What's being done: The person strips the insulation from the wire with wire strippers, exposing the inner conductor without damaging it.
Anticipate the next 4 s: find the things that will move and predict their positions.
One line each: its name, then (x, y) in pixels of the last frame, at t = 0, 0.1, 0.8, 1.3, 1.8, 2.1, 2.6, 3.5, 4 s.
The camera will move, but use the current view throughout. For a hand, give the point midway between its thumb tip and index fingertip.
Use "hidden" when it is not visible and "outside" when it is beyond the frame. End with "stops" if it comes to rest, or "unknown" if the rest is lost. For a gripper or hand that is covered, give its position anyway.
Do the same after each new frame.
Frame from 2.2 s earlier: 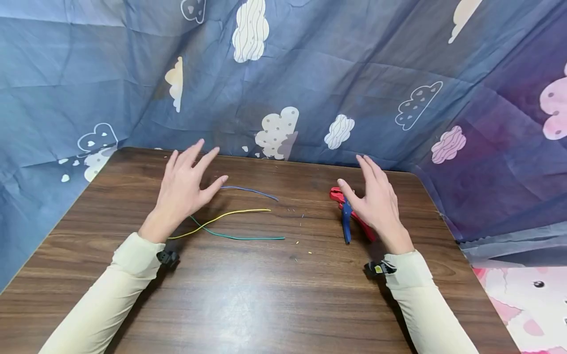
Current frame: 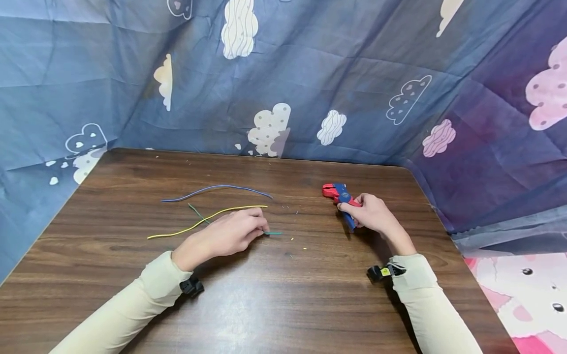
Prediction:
red and blue wire stripper: (344, 200) (342, 200) (341, 187) (333, 188) (332, 188) (329, 189) (326, 193) (320, 196) (316, 198)
green wire: (270, 234) (271, 233) (271, 217) (271, 213) (269, 204) (276, 187) (212, 166) stops
left hand: (274, 233) (274, 232) (273, 220) (273, 216) (274, 206) (280, 190) (284, 166) (279, 173) (281, 177)
right hand: (355, 209) (353, 208) (343, 196) (337, 193) (336, 189) (337, 188) (331, 192) (325, 196) (323, 201)

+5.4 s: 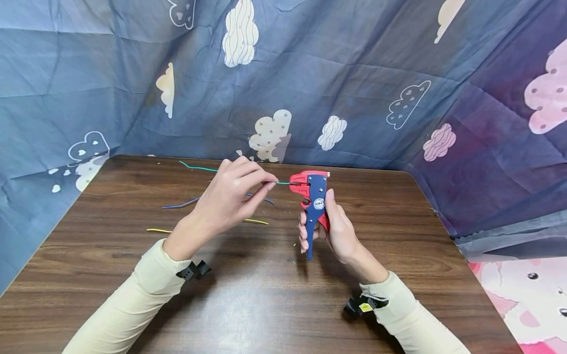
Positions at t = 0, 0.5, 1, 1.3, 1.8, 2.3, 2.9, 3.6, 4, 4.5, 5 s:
green wire: (214, 170) (215, 171) (214, 171) (214, 172) (217, 176) (216, 175) (213, 175) (276, 201) (266, 225) (228, 242) (230, 246)
left hand: (283, 184) (285, 185) (284, 184) (285, 185) (287, 187) (286, 186) (284, 183) (278, 205) (271, 230) (269, 233) (261, 218)

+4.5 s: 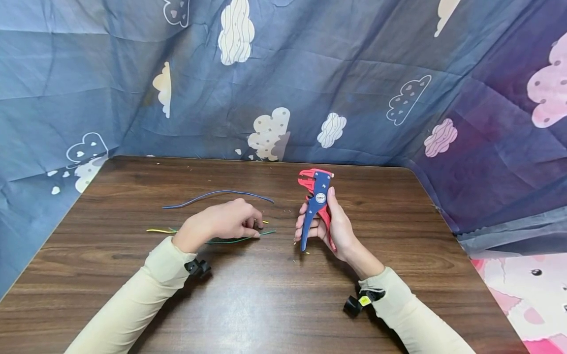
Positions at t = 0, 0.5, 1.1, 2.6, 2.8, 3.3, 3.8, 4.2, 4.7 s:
yellow wire: (167, 232) (167, 232) (254, 214) (195, 207) (196, 206) (198, 205) (200, 203) stops
left hand: (269, 232) (260, 217) (258, 216) (274, 197) (277, 196) (280, 192) stops
right hand: (326, 201) (325, 200) (325, 200) (324, 202) (324, 202) (324, 205) (321, 209) stops

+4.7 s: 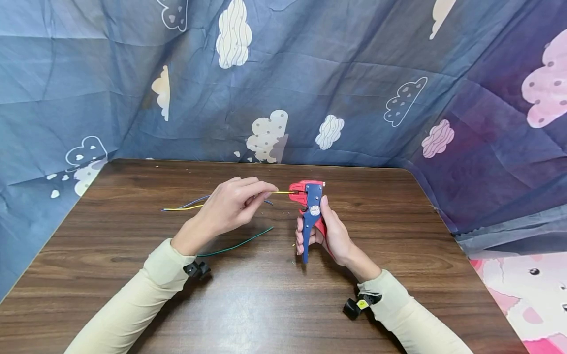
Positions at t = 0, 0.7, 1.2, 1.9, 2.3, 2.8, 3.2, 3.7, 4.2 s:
right hand: (320, 213) (322, 213) (321, 213) (324, 215) (327, 214) (332, 214) (326, 213) stops

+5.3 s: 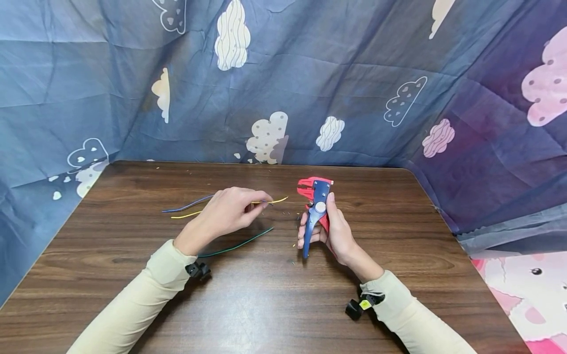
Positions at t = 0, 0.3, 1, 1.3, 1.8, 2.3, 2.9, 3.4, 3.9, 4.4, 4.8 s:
yellow wire: (198, 212) (249, 210) (260, 221) (259, 222) (220, 231) stops
blue wire: (208, 198) (208, 198) (208, 198) (208, 198) (208, 198) (232, 195) (230, 201) (236, 199) (243, 194) (238, 191) (257, 187)
left hand: (277, 204) (274, 211) (267, 224) (267, 223) (262, 208) (248, 198) (243, 201) (242, 198) (250, 194) (260, 190) (265, 186)

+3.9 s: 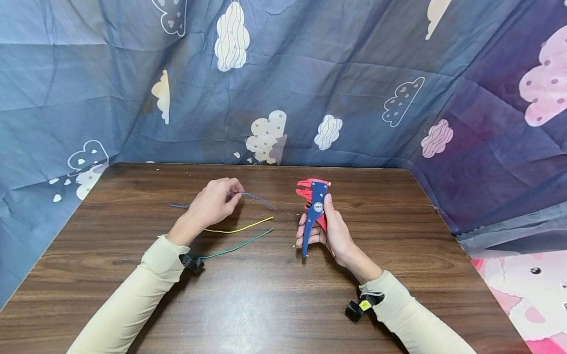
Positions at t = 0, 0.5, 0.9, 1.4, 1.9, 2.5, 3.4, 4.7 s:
blue wire: (245, 194) (242, 190) (261, 186) (265, 182) (268, 185) (271, 186) stops
left hand: (250, 194) (260, 190) (266, 187) (267, 184) (269, 186) (272, 187) stops

